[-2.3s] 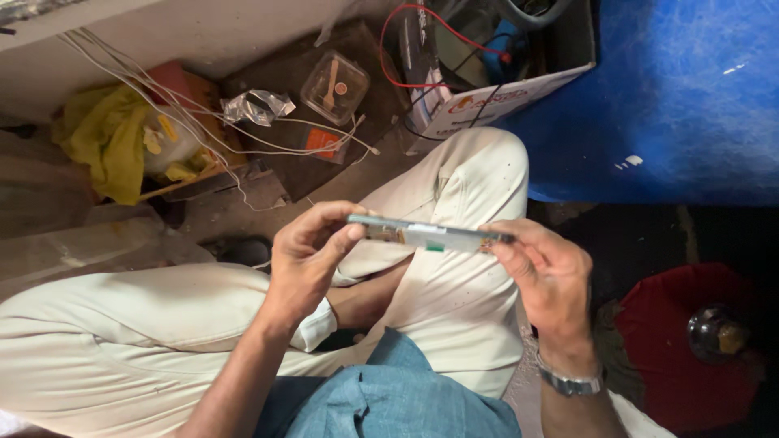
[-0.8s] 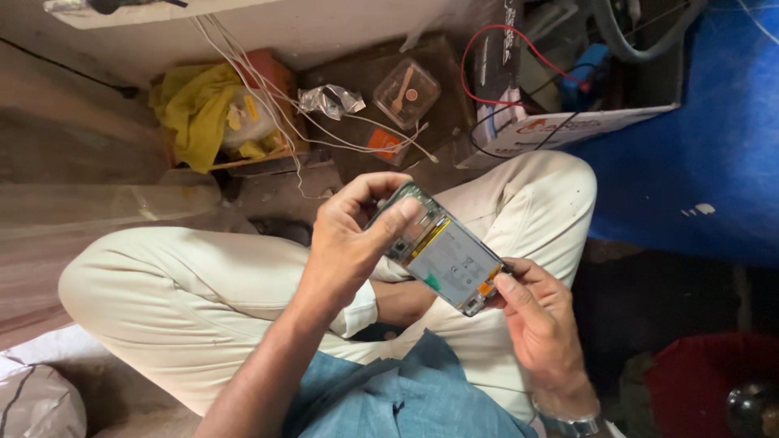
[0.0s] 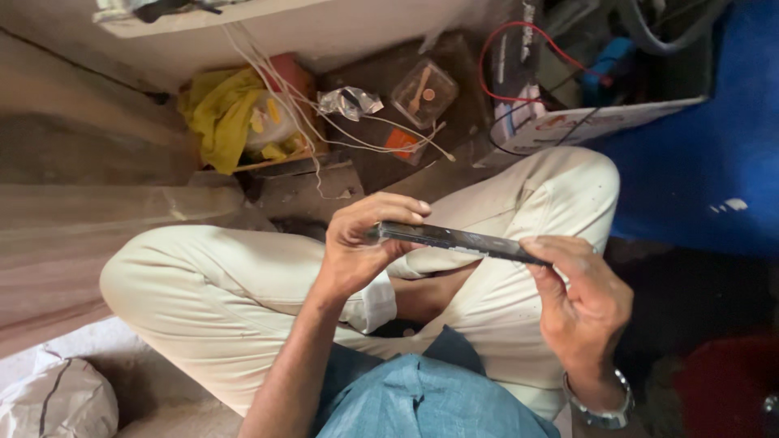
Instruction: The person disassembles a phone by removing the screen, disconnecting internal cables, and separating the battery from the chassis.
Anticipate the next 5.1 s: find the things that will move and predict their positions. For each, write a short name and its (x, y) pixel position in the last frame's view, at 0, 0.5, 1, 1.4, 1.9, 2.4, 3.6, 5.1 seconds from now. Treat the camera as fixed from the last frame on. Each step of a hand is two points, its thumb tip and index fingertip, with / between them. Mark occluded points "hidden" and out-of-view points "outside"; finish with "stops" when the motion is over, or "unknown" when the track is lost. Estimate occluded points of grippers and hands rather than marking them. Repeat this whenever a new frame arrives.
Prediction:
opened smartphone with exposed battery: (463, 243) (465, 234) (468, 235) (465, 227) (463, 230) (468, 237) (473, 235) (468, 240)
right hand: (528, 256)/(534, 242) (528, 242)/(534, 226) (531, 239)/(535, 225) (522, 236)/(531, 226) (523, 239)/(530, 225) (530, 249)/(534, 232) (534, 242)/(541, 234) (530, 249)/(537, 236)

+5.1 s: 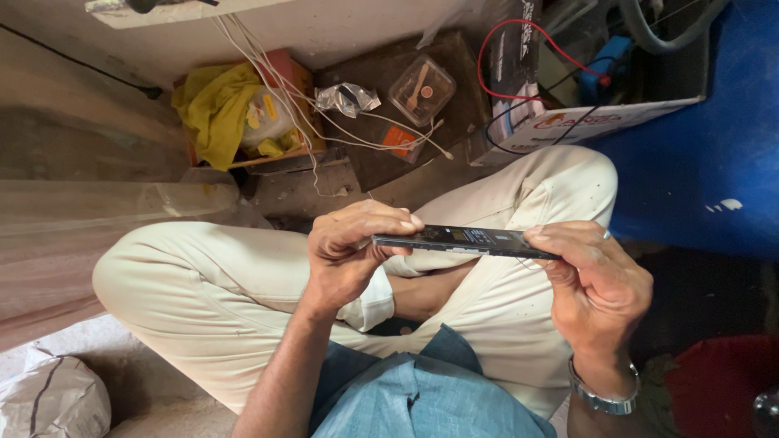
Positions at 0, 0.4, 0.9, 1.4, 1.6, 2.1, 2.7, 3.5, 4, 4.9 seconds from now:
opened smartphone with exposed battery: (467, 241) (465, 244) (465, 241) (433, 248) (423, 253) (486, 262) (443, 242) (443, 248) (455, 256) (446, 271)
left hand: (410, 255)/(409, 231) (412, 253)/(411, 230) (402, 255)/(409, 236) (402, 222)/(390, 193) (400, 220)/(369, 155) (430, 241)/(436, 176) (408, 214)/(401, 200) (400, 256)/(404, 236) (404, 261)/(405, 248) (379, 267)/(389, 260)
right hand: (530, 250)/(537, 237) (527, 247)/(534, 234) (528, 252)/(536, 242) (503, 266)/(492, 242) (486, 283)/(468, 253) (503, 277)/(480, 288) (508, 250)/(468, 257) (482, 261)/(488, 237) (491, 264)/(498, 245) (504, 284)/(502, 258)

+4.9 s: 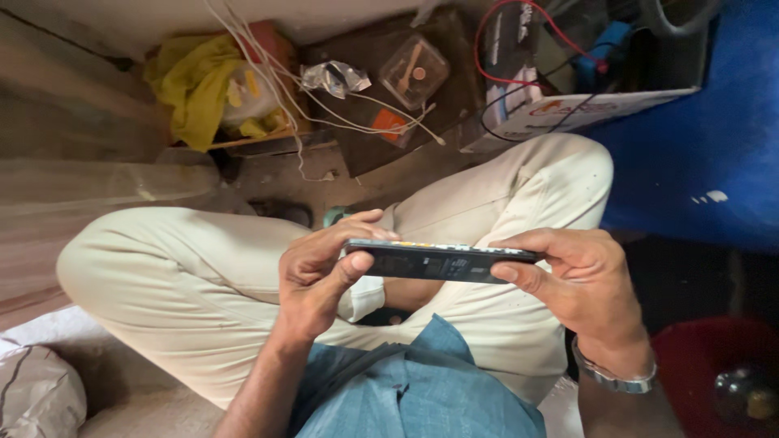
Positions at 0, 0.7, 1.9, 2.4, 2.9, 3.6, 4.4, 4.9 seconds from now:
opened smartphone with exposed battery: (441, 262) (436, 265) (423, 269) (427, 268) (422, 271) (420, 270) (428, 270) (436, 274)
left hand: (371, 258)/(381, 249) (370, 257)/(381, 248) (355, 270)/(363, 255) (361, 286)/(367, 265) (379, 291)/(374, 264) (371, 281)/(373, 265) (379, 272)/(380, 261) (372, 278)/(390, 266)
right hand: (498, 275)/(497, 248) (493, 275)/(490, 253) (488, 266)/(477, 253) (484, 273)/(480, 253) (475, 270)/(473, 253) (473, 273)/(471, 257) (484, 261)/(480, 251) (492, 258)/(485, 247)

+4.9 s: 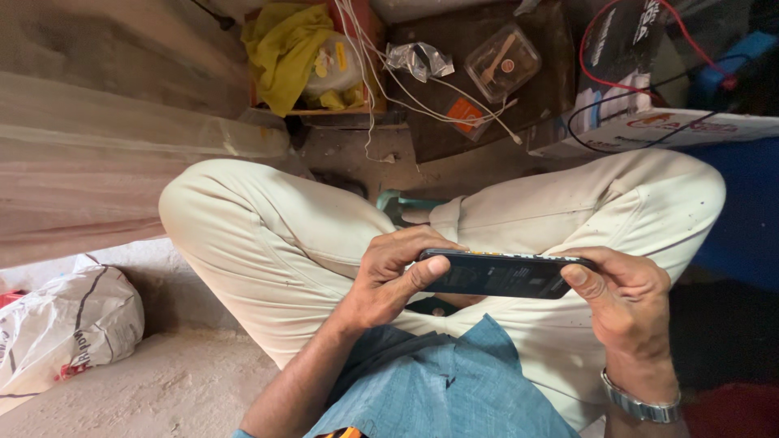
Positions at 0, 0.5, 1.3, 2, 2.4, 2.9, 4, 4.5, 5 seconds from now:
opened smartphone with exposed battery: (505, 274) (497, 280) (498, 278) (494, 280) (488, 278) (488, 279) (489, 288) (490, 275) (494, 222)
left hand: (444, 263)/(461, 255) (440, 256)/(458, 257) (431, 274)/(452, 258) (431, 259)/(446, 256) (428, 259)/(444, 255) (428, 261)/(443, 255) (429, 260)/(443, 264) (429, 276)/(443, 257) (434, 235)/(425, 151)
right hand: (566, 270)/(558, 258) (566, 277)/(560, 265) (552, 303)/(561, 282) (551, 289)/(567, 257) (544, 290)/(549, 272) (547, 294)/(548, 277) (556, 288)/(555, 273) (547, 293)/(553, 269) (537, 273)/(554, 262)

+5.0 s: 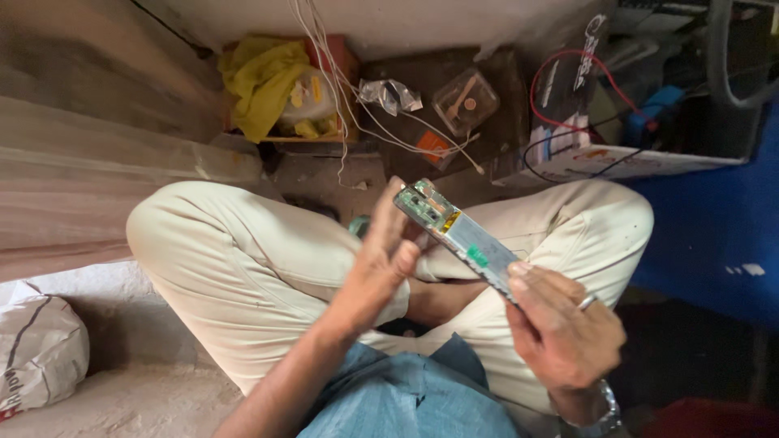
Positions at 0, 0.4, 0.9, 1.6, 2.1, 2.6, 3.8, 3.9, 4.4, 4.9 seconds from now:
opened smartphone with exposed battery: (465, 241) (421, 242) (438, 258) (435, 259) (433, 257) (441, 263) (428, 268) (431, 271) (441, 279) (436, 276)
left hand: (411, 251)/(402, 175) (425, 246)/(438, 202) (441, 266)/(445, 233) (435, 265)/(438, 229) (438, 268)/(441, 228) (441, 277)/(446, 234) (426, 238)/(444, 238) (426, 244)/(447, 239) (433, 243)/(437, 249) (427, 238)/(434, 241)
right hand: (504, 288)/(519, 276) (432, 320)/(455, 282) (464, 242)/(457, 221) (456, 251)/(465, 234) (458, 247)/(460, 236) (470, 251)/(470, 237) (462, 245)/(459, 223) (465, 240)/(468, 213) (458, 241)/(453, 225) (456, 239)/(459, 218)

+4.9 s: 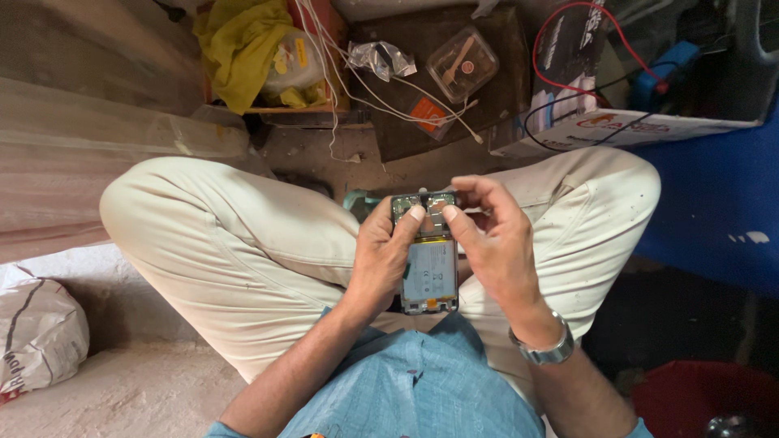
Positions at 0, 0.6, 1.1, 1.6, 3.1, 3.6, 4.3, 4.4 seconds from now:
opened smartphone with exposed battery: (427, 251) (442, 265) (447, 269) (449, 274) (436, 266) stops
left hand: (417, 211)/(425, 213) (440, 235)/(437, 214) (447, 247)/(445, 212) (444, 253)/(451, 222) (435, 227)/(434, 221) (436, 230)/(437, 226) stops
right hand: (448, 211)/(451, 189) (454, 234)/(445, 218) (453, 242)/(454, 232) (448, 247)/(456, 237) (457, 249)/(454, 226) (454, 250)/(453, 228) (450, 242)/(451, 232) (447, 243)/(450, 234)

